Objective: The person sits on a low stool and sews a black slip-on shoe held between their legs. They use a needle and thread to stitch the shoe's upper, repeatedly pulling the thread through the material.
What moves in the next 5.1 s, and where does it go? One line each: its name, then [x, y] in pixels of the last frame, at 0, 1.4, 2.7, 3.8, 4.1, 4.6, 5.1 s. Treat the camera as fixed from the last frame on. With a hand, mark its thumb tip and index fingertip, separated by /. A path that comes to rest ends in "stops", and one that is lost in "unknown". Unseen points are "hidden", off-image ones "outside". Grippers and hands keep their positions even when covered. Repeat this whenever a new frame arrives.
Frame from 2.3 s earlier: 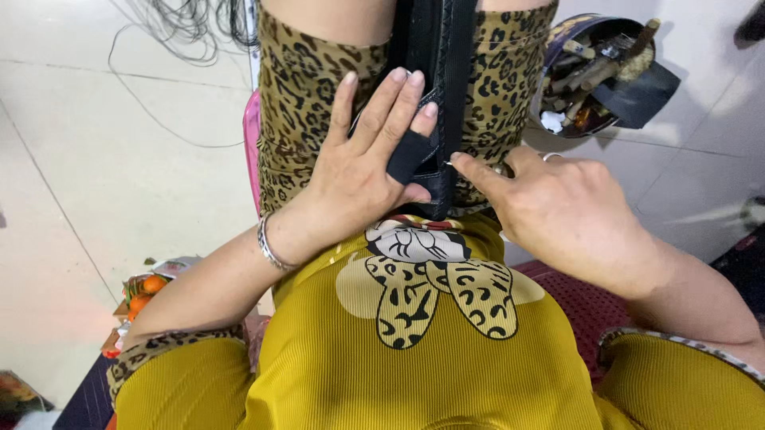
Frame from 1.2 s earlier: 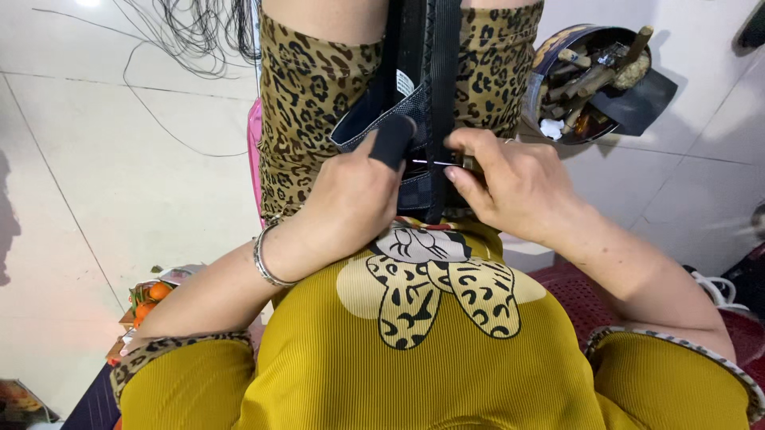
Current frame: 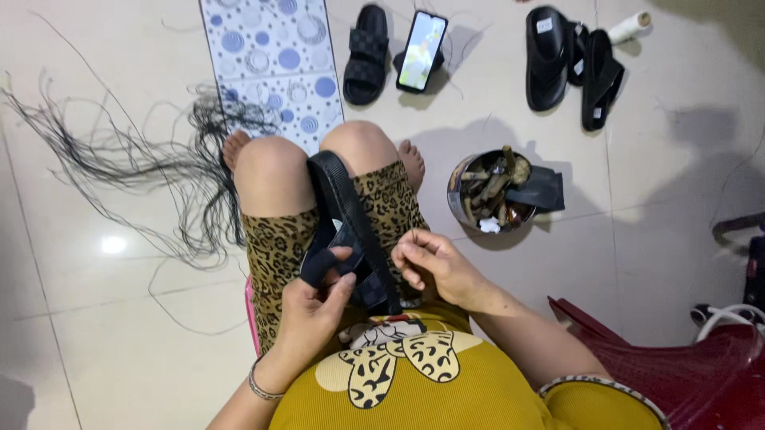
wooden-handled sewing awl: [414, 265] [392, 274] [656, 216] [407, 266] [457, 213] [419, 254] [398, 246]
black sewing thread strand: [197, 320] [184, 329] [516, 238] [362, 266] [209, 314] [180, 315] [185, 293]
left hand: [350, 284]/[352, 260] [331, 276]/[332, 258] [291, 325]/[291, 338] [381, 288]/[362, 252] [107, 344]/[126, 369] [270, 245]/[263, 230] [345, 234]/[349, 228]
right hand: [403, 251]/[404, 264] [368, 280]/[362, 280] [681, 201]/[685, 197] [383, 268]/[379, 284] [444, 200]/[449, 165] [422, 268]/[392, 262] [394, 262]/[383, 250]

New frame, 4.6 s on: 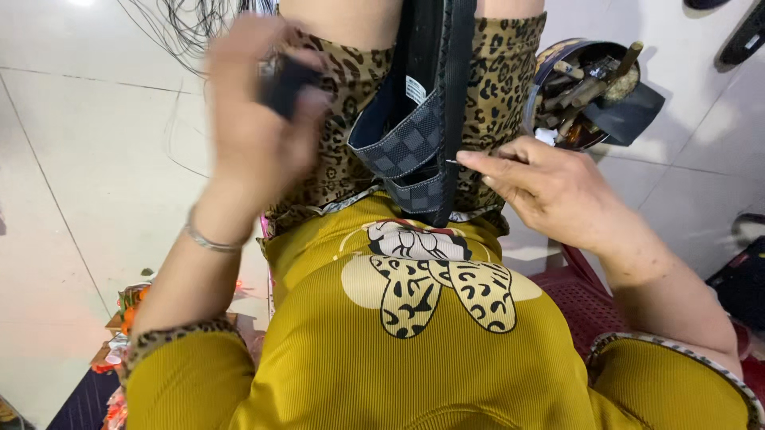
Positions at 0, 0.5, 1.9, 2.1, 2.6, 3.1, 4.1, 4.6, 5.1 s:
black sandal with checkered straps: [421, 113] [433, 99] [427, 101] [421, 97] [431, 93] [431, 97] [431, 96] [428, 90] [430, 98]
wooden-handled sewing awl: [502, 167] [482, 148] [455, 156] [458, 155] [579, 149] [495, 161] [458, 159] stops
black sewing thread strand: [179, 161] [186, 131] [192, 195] [186, 186] [193, 169] [200, 161] [189, 183] [184, 178] [193, 178]
left hand: [316, 90]/[310, 63] [432, 113]/[439, 105] [415, 160]/[411, 151] [422, 173]/[394, 182] [406, 168]/[423, 111] [393, 145]/[425, 105] [396, 191]/[388, 208] [434, 193]/[414, 196] [436, 193]/[441, 187]
right hand: [493, 184]/[466, 167] [467, 167]/[458, 145] [463, 171]/[449, 151] [461, 169]/[450, 141] [562, 164]/[533, 130] [484, 179]/[463, 165] [471, 169]/[467, 162] [479, 172]/[467, 163] [466, 174]/[464, 159]

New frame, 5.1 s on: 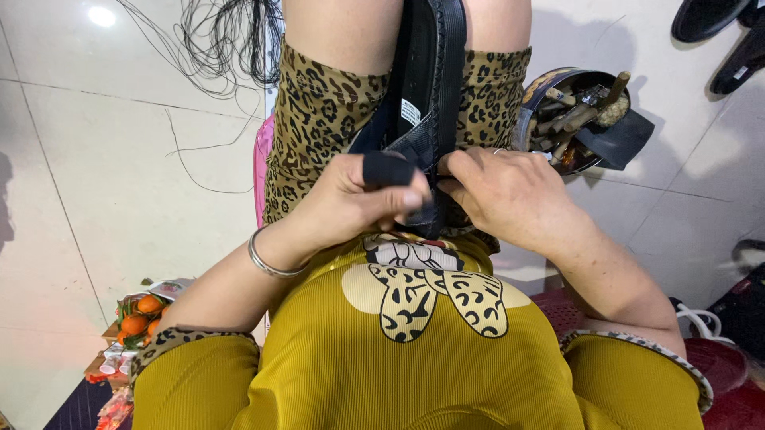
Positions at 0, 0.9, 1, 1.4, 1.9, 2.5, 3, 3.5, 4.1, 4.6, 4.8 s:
wooden-handled sewing awl: [449, 178] [512, 191] [505, 195] [478, 214] [754, 156] [488, 193] [513, 179] [541, 164] [493, 169] [461, 165] [449, 163]
black sewing thread strand: [197, 183] [199, 172] [197, 178] [193, 174] [545, 179] [323, 100] [482, 164] [217, 182] [186, 91] [168, 97] [160, 107]
left hand: [425, 206]/[431, 200] [438, 197]/[424, 169] [422, 184]/[418, 173] [392, 176]/[395, 149] [344, 208]/[319, 220] outside [423, 125]/[386, 120] [138, 148]/[133, 169] [406, 133]/[394, 152] [411, 171]/[400, 198] [408, 200]/[401, 206]
right hand: [457, 190]/[454, 176] [512, 171]/[497, 183] [517, 161]/[497, 185] [475, 218]/[456, 223] outside [472, 202]/[461, 197] [531, 152]/[497, 175] [524, 184]/[507, 148] [508, 182]/[459, 158] [456, 176]/[456, 153] [457, 178]/[448, 155]

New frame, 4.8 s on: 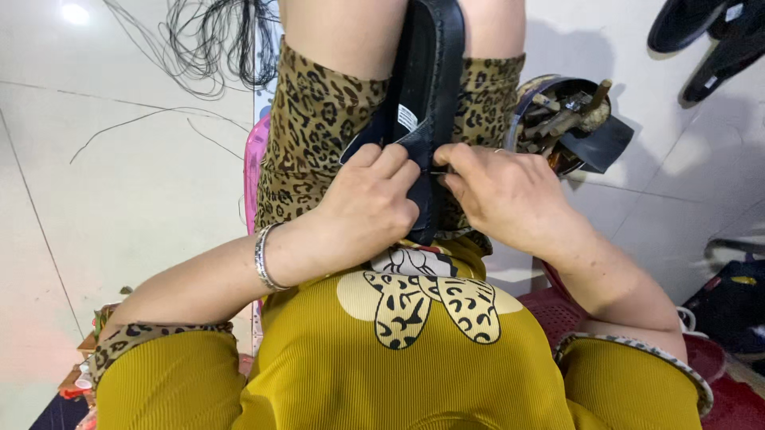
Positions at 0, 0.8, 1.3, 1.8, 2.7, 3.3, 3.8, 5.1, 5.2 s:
black sewing thread strand: [155, 112] [165, 136] [169, 137] [157, 130] [147, 137] [146, 128] [144, 139] [161, 139] [160, 140]
left hand: [407, 208]/[400, 214] [419, 207]/[400, 215] [430, 228]/[414, 230] [411, 188]/[405, 173] [411, 197]/[409, 175] [389, 155]/[392, 141] [382, 145]/[358, 126] [395, 186]/[396, 156] [401, 183]/[401, 144]
right hand: [454, 186]/[446, 164] [455, 179]/[445, 160] [456, 180]/[447, 159] [448, 177]/[445, 154] [448, 183]/[423, 145] [450, 178]/[431, 130] [438, 181]/[427, 129] [446, 175]/[419, 122] [450, 173]/[421, 126]

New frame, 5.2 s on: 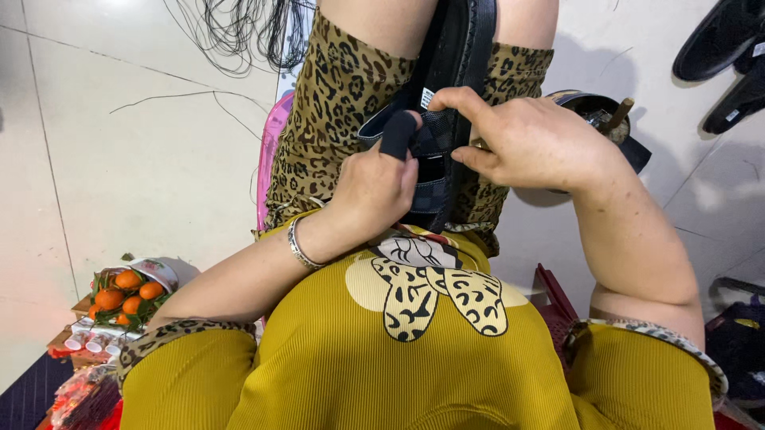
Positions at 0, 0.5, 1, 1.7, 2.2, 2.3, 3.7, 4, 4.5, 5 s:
wooden-handled sewing awl: [471, 146] [471, 163] [480, 147] [484, 147] [574, 177] [565, 178] [502, 193] [506, 183] [498, 196] [508, 183]
black sewing thread strand: [185, 93] [197, 87] [199, 89] [205, 85] [212, 78] [215, 75] [238, 78] [238, 74] [239, 70] [532, 182]
left hand: [415, 167]/[419, 126] [437, 183]/[427, 187] [426, 175]/[417, 179] [433, 177]/[434, 133] [432, 168]/[433, 99] [440, 167]/[437, 126] [434, 149]/[447, 128] [432, 147]/[451, 125] [410, 133]/[418, 94] [347, 170]/[334, 165]
right hand: [465, 159]/[441, 110] [466, 173]/[460, 146] [470, 165]/[467, 148] [470, 159]/[465, 160] [559, 185]/[531, 157] [536, 189]/[517, 163] [466, 186]/[471, 202] [497, 167]/[483, 180] [472, 192]/[457, 196] outside

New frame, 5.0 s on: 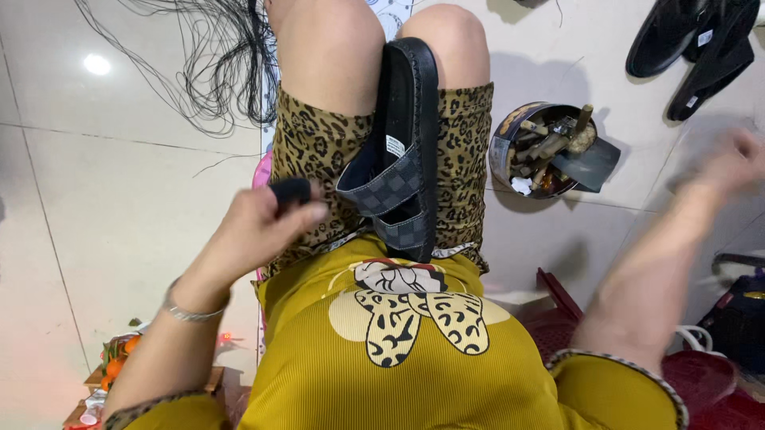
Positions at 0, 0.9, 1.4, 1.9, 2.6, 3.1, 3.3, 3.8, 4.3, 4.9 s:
wooden-handled sewing awl: [470, 210] [486, 189] [560, 155] [479, 191] [461, 181] [439, 183] [436, 181] [430, 179] [454, 179] [483, 178]
black sewing thread strand: [490, 205] [309, 130] [296, 207] [296, 189] [227, 167] [214, 193] [214, 197] [215, 201] [219, 203] [209, 217]
left hand: [323, 217]/[311, 213] [203, 1]/[239, 43] [253, 234]/[256, 224] [267, 162]/[268, 161] [392, 153]/[384, 166] [391, 176]/[380, 175] [417, 210]/[379, 216] [412, 221]/[388, 230] [385, 229]/[389, 221] [365, 215]/[363, 210]
right hand: [732, 107]/[732, 102] [489, 155]/[487, 192] [543, 134]/[565, 98] [467, 207]/[441, 189] [473, 195]/[437, 178] [433, 196]/[436, 170] [435, 195]/[438, 170] [436, 194]/[442, 177] [430, 191]/[445, 185] [416, 224]/[404, 206]

